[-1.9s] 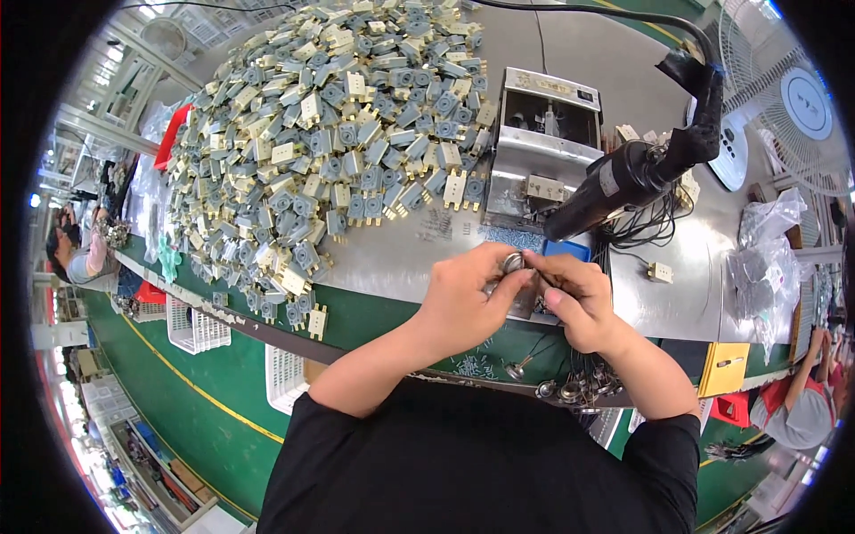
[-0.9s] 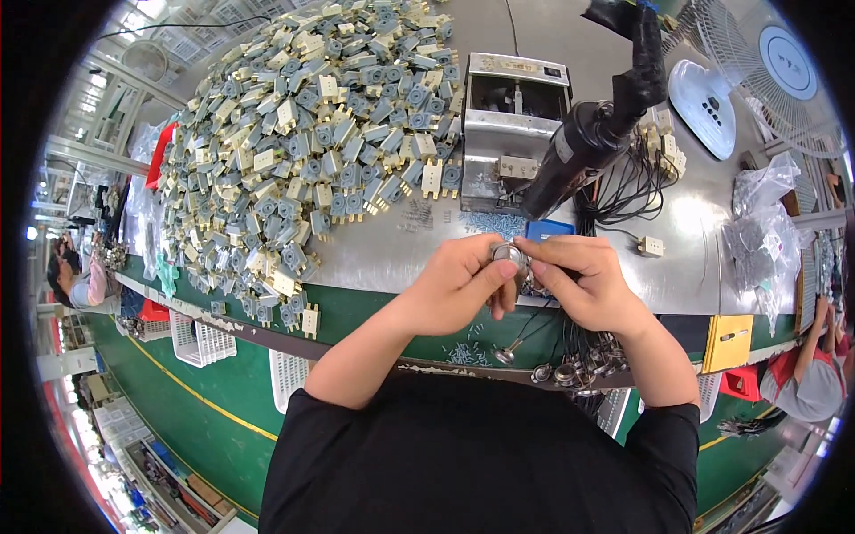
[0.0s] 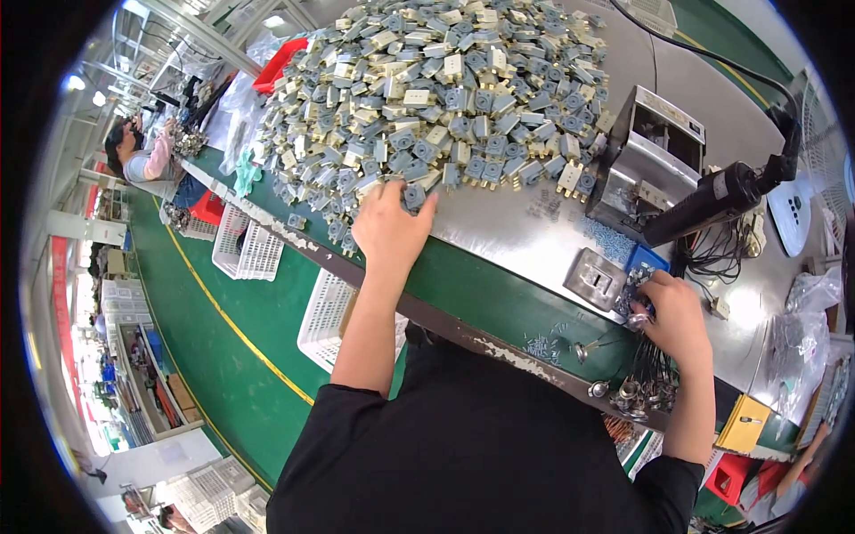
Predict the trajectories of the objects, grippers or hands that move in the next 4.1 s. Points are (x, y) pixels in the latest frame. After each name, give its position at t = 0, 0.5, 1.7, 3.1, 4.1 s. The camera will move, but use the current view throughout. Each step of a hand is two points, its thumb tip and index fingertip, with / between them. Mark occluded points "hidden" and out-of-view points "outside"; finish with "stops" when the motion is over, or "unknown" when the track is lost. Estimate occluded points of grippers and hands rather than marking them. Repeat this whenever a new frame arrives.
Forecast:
round metal capsule with black lead: (639, 307) (625, 315) (674, 345) (629, 279) (598, 287)
grey and cream switch housing: (414, 198) (469, 220) (599, 279) (596, 282) (591, 283)
left hand: (429, 196)/(400, 183) (469, 233)/(447, 192) (572, 234)/(576, 217) (591, 298)/(600, 274) (592, 299)/(606, 278)
right hand: (642, 309)/(648, 299) (636, 302)/(641, 297) (659, 294)/(655, 280) (644, 299)/(644, 287) (621, 300)/(620, 294)

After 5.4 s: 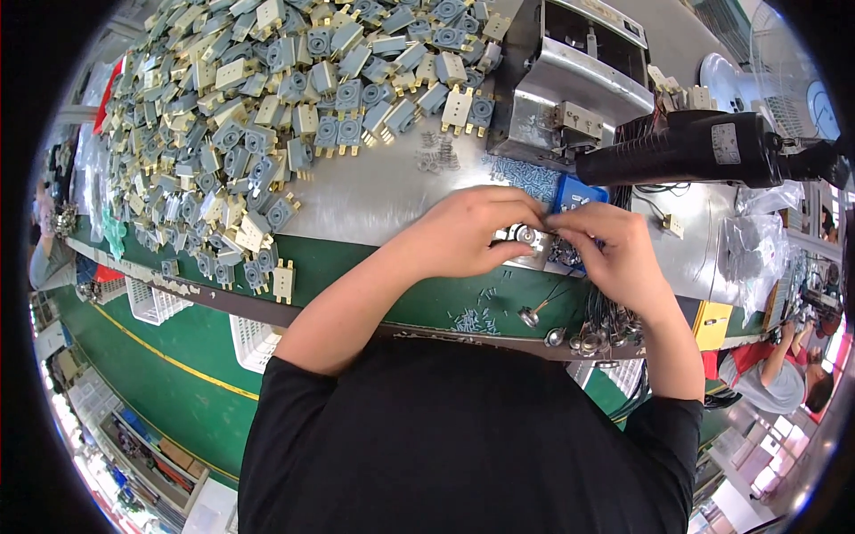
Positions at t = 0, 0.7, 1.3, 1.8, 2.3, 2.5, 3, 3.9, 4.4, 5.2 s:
black electric screwdriver: (679, 150) (679, 150) (679, 150) (719, 139) (707, 118) (706, 112) (702, 107) (686, 256) (675, 261) (659, 287)
right hand: (568, 233)/(560, 219) (550, 237)/(554, 217) (733, 239)/(741, 119) (804, 239)/(712, 52) (800, 206)/(694, 42) (800, 191)/(688, 39) (795, 175)/(679, 43) (755, 358)/(689, 133) (732, 370)/(692, 152) (697, 394)/(673, 232)

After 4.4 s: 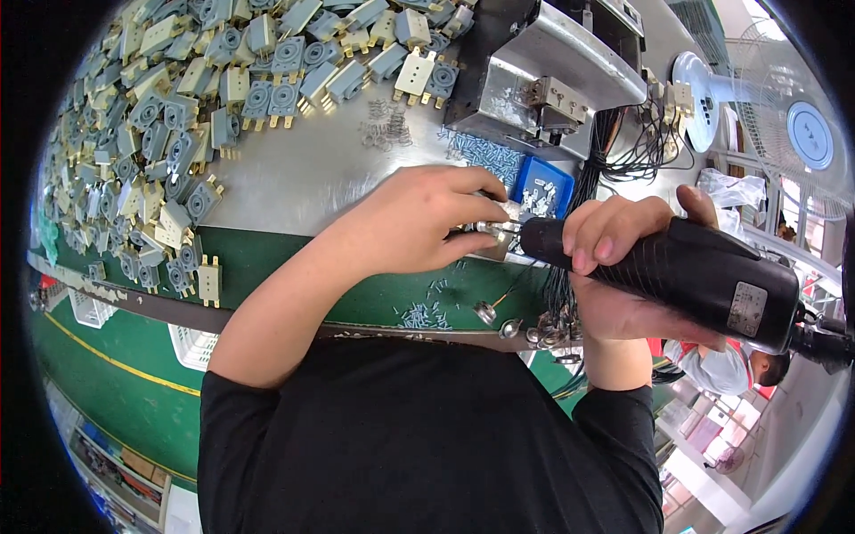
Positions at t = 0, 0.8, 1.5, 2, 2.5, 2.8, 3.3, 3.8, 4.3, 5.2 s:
black electric screwdriver: (664, 267) (645, 294) (733, 161) (705, 113) (704, 110) (705, 119) (697, 149) (653, 228) (631, 250) (690, 267)
right hand: (718, 382)/(702, 157) (686, 407)/(677, 242) (814, 294)/(756, 64) (797, 203)/(711, 43) (792, 202)/(696, 52) (801, 218)/(687, 32) (785, 264)/(701, 59) (748, 341)/(672, 96) (713, 372)/(654, 150) (761, 398)/(744, 125)

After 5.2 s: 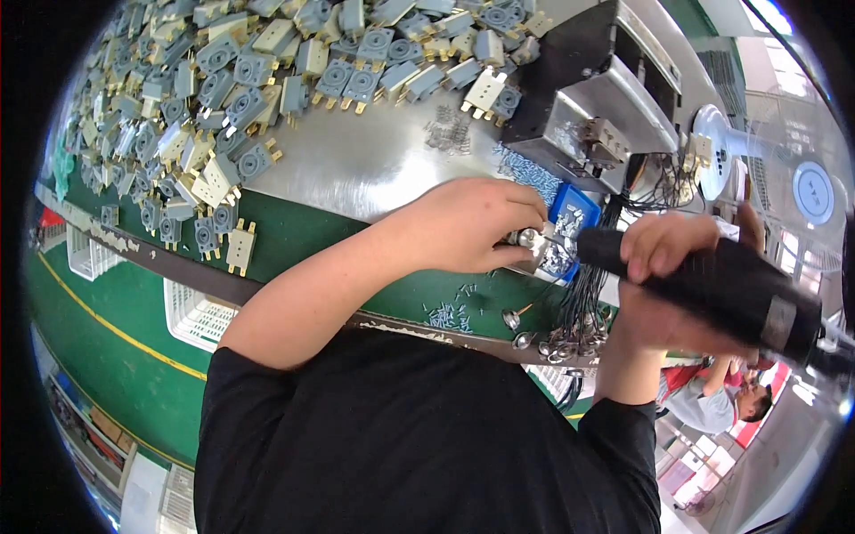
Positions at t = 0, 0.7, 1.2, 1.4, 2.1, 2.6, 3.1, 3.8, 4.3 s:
black electric screwdriver: (701, 283) (699, 183) stops
round metal capsule with black lead: (528, 239) (516, 255) (532, 250) (532, 254) hidden hidden hidden hidden hidden
round metal capsule with black lead: (512, 320) (512, 320) (512, 320) (512, 320) (513, 321) (520, 314) (510, 229) (534, 228) (582, 253)
grey and cream switch housing: (517, 239) (526, 263) (546, 259) (548, 264) (712, 174) (723, 168) hidden hidden hidden
left hand: (521, 256)/(537, 230) (511, 274)/(521, 257) (525, 264)/(542, 241) (525, 271)/(541, 244) (522, 337)/(548, 296) (540, 336)/(547, 310) (521, 206)/(531, 222) (536, 227)/(536, 221) (584, 251)/(596, 233)
right hand: (753, 392)/(751, 181) (605, 255)/(620, 211) (537, 273)/(550, 241) (538, 273)/(555, 248) (709, 161)/(710, 171) (604, 269)/(610, 240) (552, 245)/(560, 212) (575, 241)/(573, 231) (598, 263)/(605, 255)

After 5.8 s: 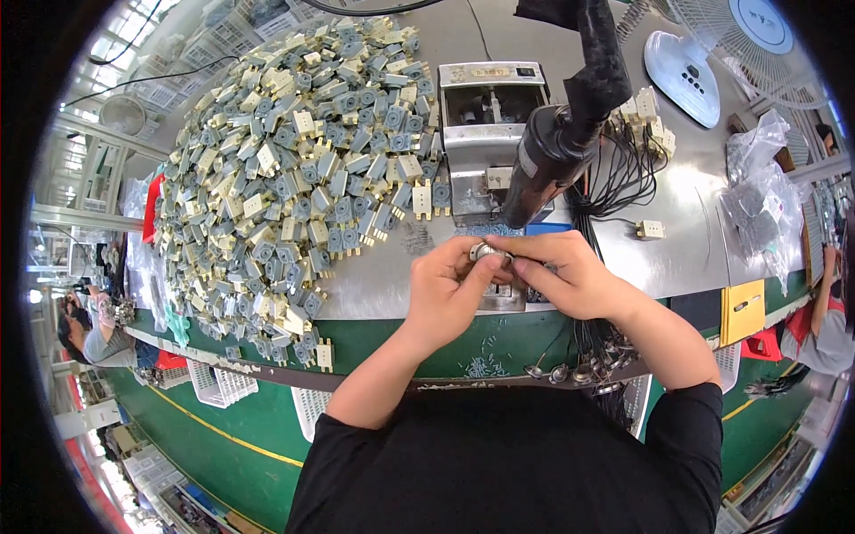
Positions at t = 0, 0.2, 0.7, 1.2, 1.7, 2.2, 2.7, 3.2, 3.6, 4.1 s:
round metal capsule with black lead: (486, 254) (491, 255) (504, 261) (545, 266) (528, 294) (549, 276) (537, 281) (570, 264) (569, 265) (543, 287)
grey and cream switch housing: (382, 218) (382, 218) (382, 218) (374, 219) (377, 235) (384, 289) (428, 273) (502, 289) stops
left hand: (494, 260)/(496, 247) (493, 258)/(499, 249) (511, 266)/(517, 254) (393, 222)/(378, 204) (388, 243)/(371, 229) (352, 294)/(366, 253) (438, 292)/(430, 236) (509, 299)/(505, 277) (495, 295)/(508, 277) (464, 256)/(470, 247)
right hand: (520, 267)/(494, 239) (525, 261)/(501, 239) (533, 273)/(509, 251) (555, 285)/(562, 268) (555, 279)/(554, 271) (566, 275)/(569, 263) (559, 270)/(543, 262) (568, 266)/(551, 257) (565, 265)/(552, 260) (566, 290)/(558, 283)

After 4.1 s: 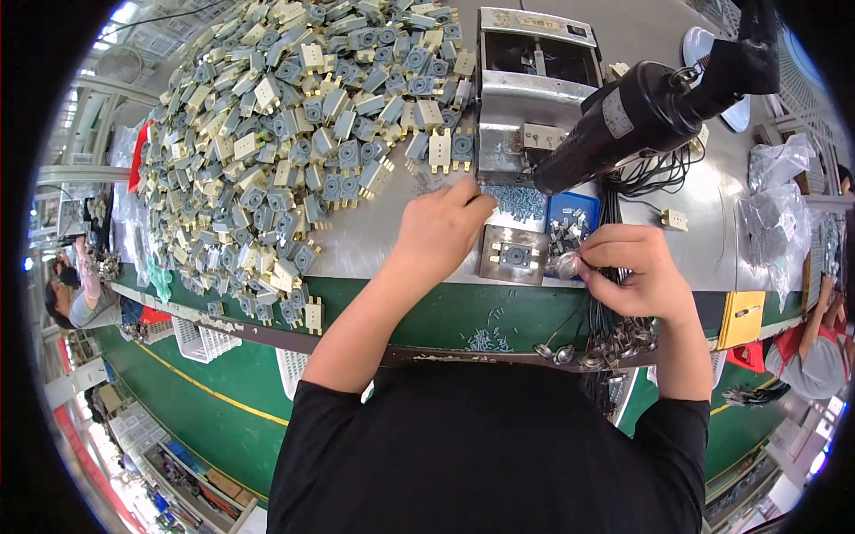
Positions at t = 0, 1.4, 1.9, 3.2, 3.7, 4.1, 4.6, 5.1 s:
round metal capsule with black lead: (568, 264) (540, 235) (522, 241) (518, 258) stops
left hand: (479, 218)/(487, 209) (516, 275)/(515, 247) (525, 265)/(531, 223) (517, 274)/(524, 247) (521, 269)/(526, 244) (520, 272)/(526, 243) (518, 271)/(518, 243) (519, 270)/(527, 242)
right hand: (591, 270)/(585, 262) (569, 251)/(563, 240) (557, 250)/(549, 240) (569, 258)/(546, 247) (559, 252)/(545, 241) (551, 251)/(545, 237) (546, 240)/(535, 218) (545, 251)/(540, 229)

